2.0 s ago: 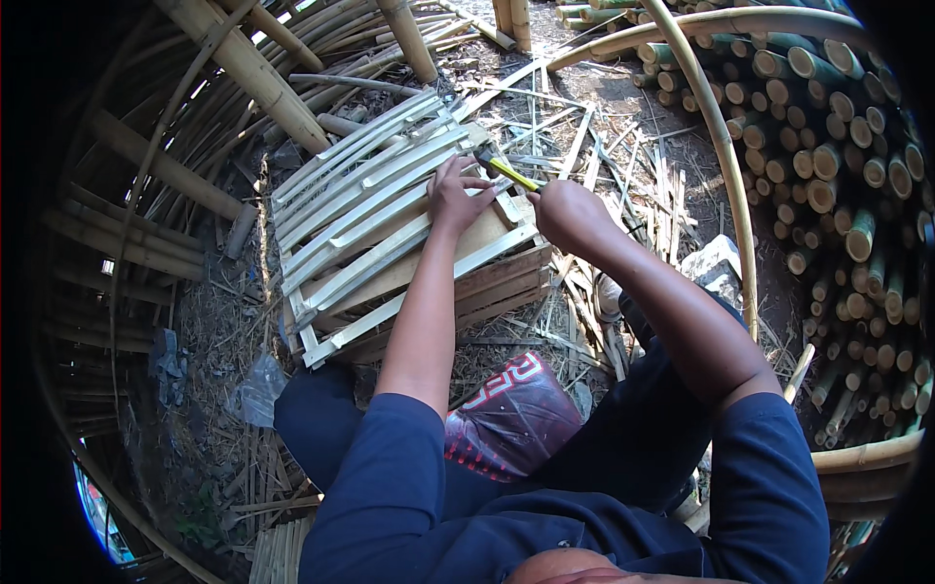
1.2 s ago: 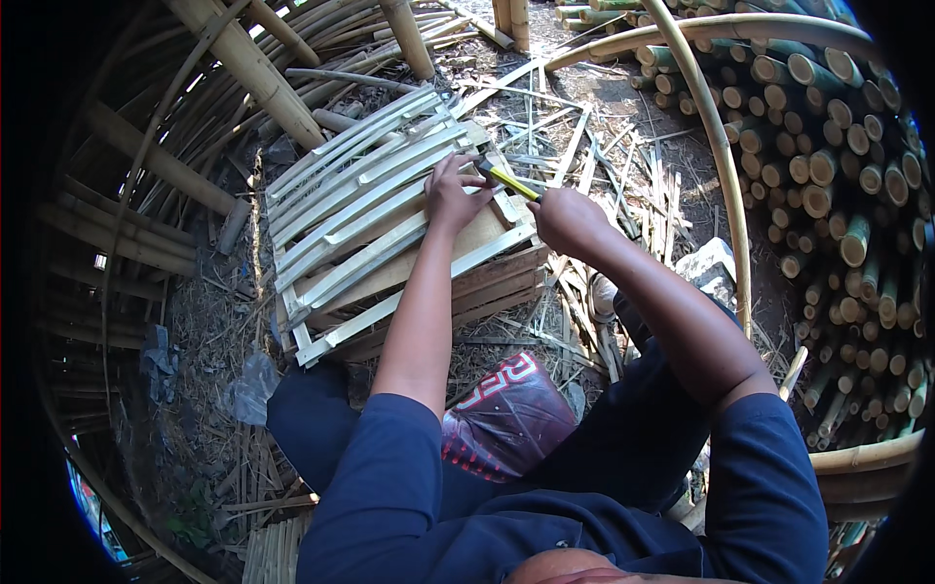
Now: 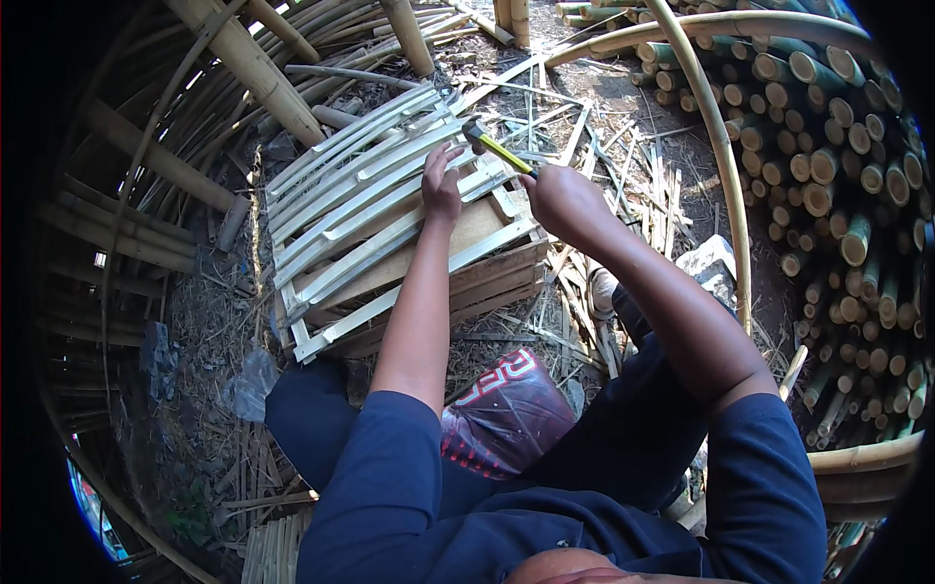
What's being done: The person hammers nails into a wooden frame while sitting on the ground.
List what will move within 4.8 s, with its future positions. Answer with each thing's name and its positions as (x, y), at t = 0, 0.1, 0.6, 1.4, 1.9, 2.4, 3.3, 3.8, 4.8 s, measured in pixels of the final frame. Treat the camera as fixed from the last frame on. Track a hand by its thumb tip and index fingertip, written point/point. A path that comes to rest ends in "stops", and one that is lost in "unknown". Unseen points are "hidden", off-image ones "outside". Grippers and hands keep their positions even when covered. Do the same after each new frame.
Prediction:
claw hammer with yellow and black handle: (505, 155) (516, 173) (498, 155) (502, 145) (512, 174) (501, 138) (515, 169) (497, 145) (506, 144)
left hand: (454, 170)/(461, 150) (453, 167)/(461, 149) (445, 165)/(455, 149) (447, 161)/(457, 149) (446, 160)/(458, 149) stops

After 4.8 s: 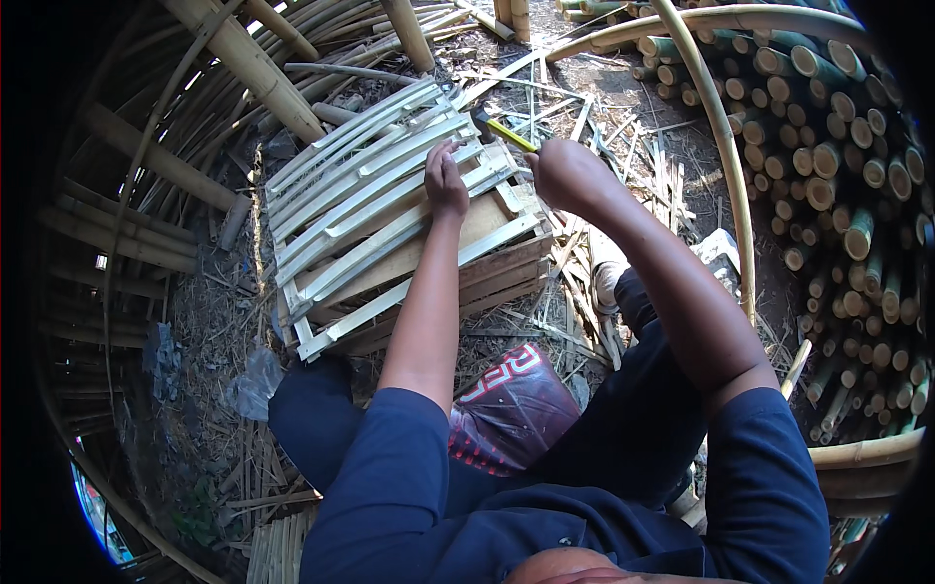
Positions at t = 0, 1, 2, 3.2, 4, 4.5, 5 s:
claw hammer with yellow and black handle: (511, 137) (518, 150) (518, 163) (521, 142) stops
left hand: (443, 153)/(457, 144) (441, 151)/(457, 143) (442, 149)/(457, 143) (435, 169)/(446, 150) (425, 178)/(409, 161) (430, 178)/(410, 160) (434, 178)/(411, 158)
right hand: (545, 173)/(545, 181) (529, 167)/(551, 182) (527, 174)/(544, 189) (552, 175)/(552, 177) (540, 161)/(562, 179) (546, 157)/(571, 170) (543, 160)/(544, 149)

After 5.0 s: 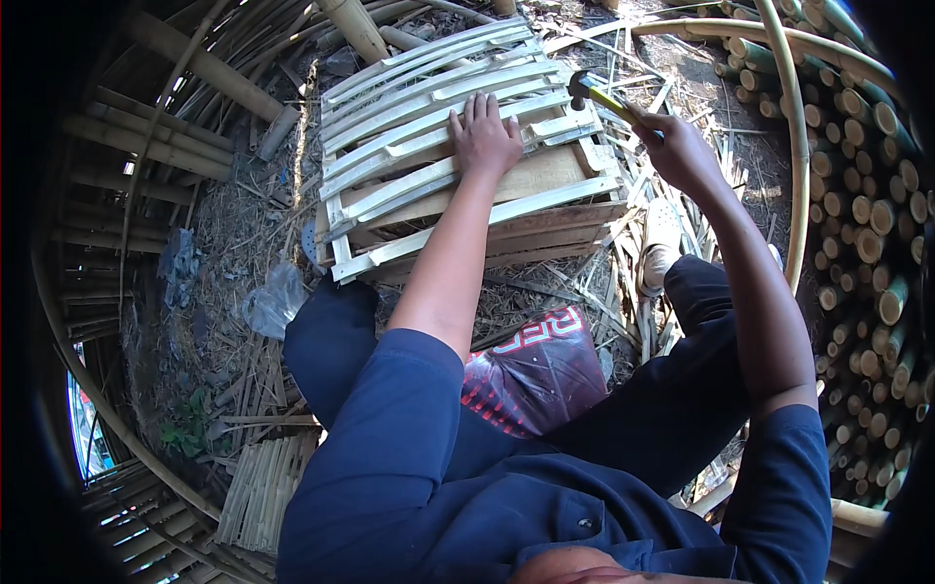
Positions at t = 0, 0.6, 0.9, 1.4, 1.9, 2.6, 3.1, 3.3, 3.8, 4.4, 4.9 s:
claw hammer with yellow and black handle: (612, 105) (599, 111) (597, 126) (605, 84) (613, 95) (599, 118) (575, 85) (600, 116) (615, 77) (601, 91) (602, 119)
right hand: (635, 127)/(634, 117) (630, 134)/(616, 122) (636, 153)/(604, 128) (637, 136)/(620, 100) (642, 133)/(621, 111) (631, 143)/(609, 127) (622, 139)/(596, 107) (629, 146)/(604, 112) (629, 118)/(622, 108) (639, 123)/(614, 105) (636, 143)/(609, 116)

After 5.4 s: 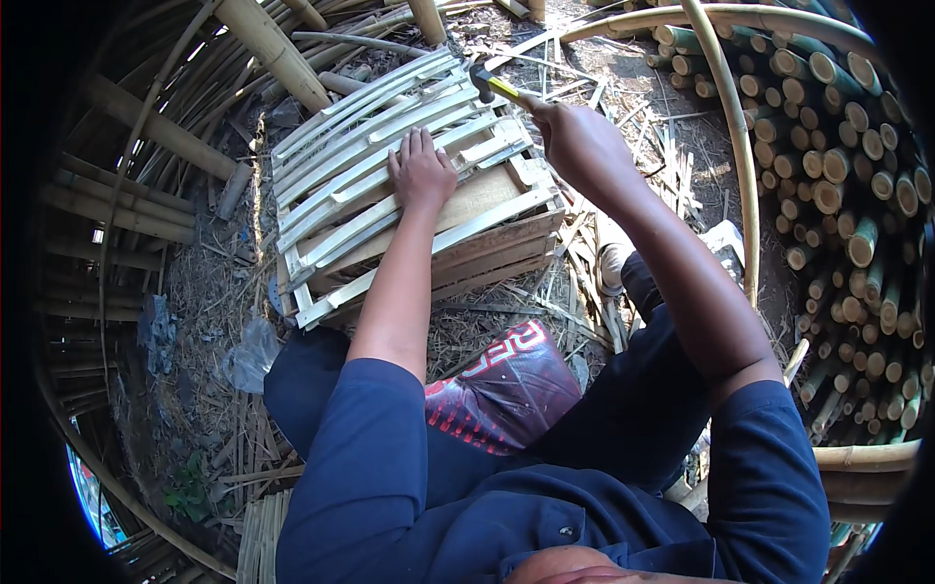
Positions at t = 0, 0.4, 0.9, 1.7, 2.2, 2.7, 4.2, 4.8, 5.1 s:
claw hammer with yellow and black handle: (511, 93) (516, 86) (521, 128) (532, 91) (537, 86) (536, 86) (539, 94) stops
left hand: (438, 150)/(420, 128) (438, 149)/(422, 128) (437, 148)/(423, 128) (458, 158)/(457, 144) (510, 152)/(504, 141) (509, 154)/(509, 143) (509, 153)/(514, 142) (496, 154)/(495, 131) (492, 148)/(493, 142)
right hand: (553, 124)/(532, 114) (562, 132)/(537, 111) (561, 152)/(530, 128) (563, 118)/(546, 114) (562, 118)/(551, 117) (565, 127)/(551, 115) (568, 131)/(555, 121) (565, 128)/(553, 125) (562, 126)/(551, 123)

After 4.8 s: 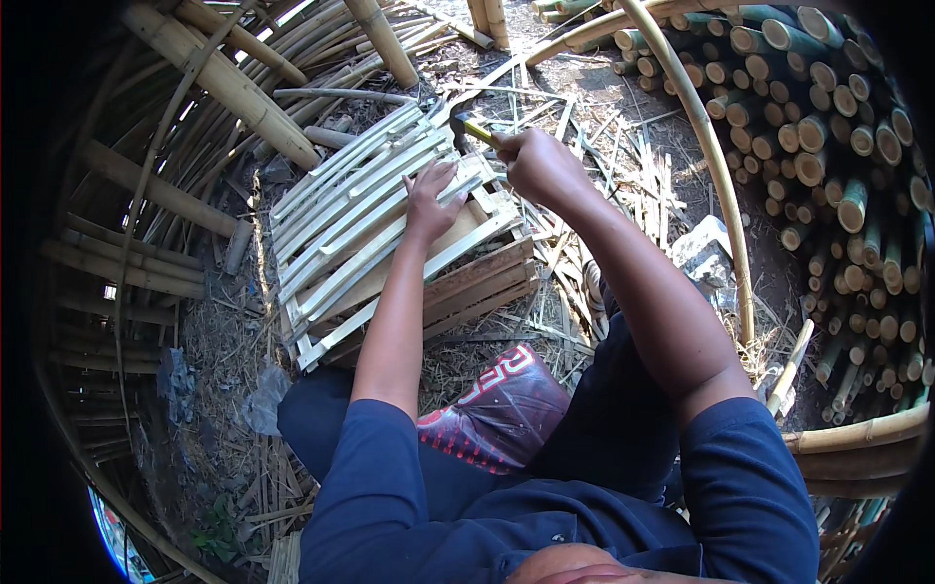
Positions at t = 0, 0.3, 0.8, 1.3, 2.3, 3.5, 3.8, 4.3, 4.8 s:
claw hammer with yellow and black handle: (484, 136) (483, 135) (481, 136) (479, 141) (495, 143) (510, 178) stops
right hand: (512, 160)/(503, 158) (510, 158)/(501, 157) (517, 169)/(504, 157) (516, 171)/(502, 158) (525, 166)/(513, 159) (523, 188)/(562, 204) stops

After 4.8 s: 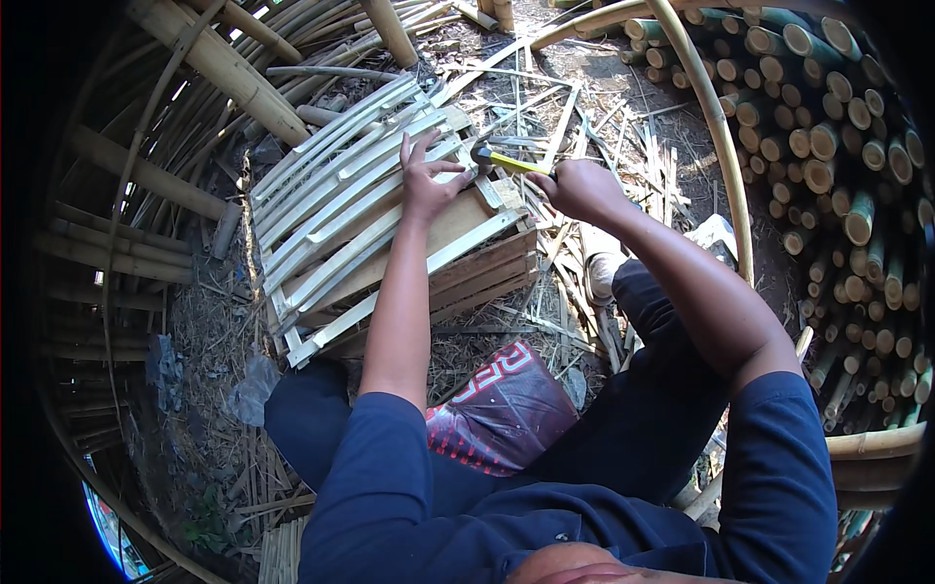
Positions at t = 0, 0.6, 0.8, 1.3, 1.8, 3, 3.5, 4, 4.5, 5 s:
claw hammer with yellow and black handle: (516, 165) (508, 154) (505, 155) (504, 156) (501, 142) (497, 145) (509, 171) (499, 150) (499, 148) (500, 160)
right hand: (530, 179)/(564, 193) (524, 171)/(559, 193) (519, 167)/(560, 194) (516, 167)/(554, 193) (516, 162)/(556, 188) (515, 162)/(555, 188) (520, 177)/(557, 192) stops

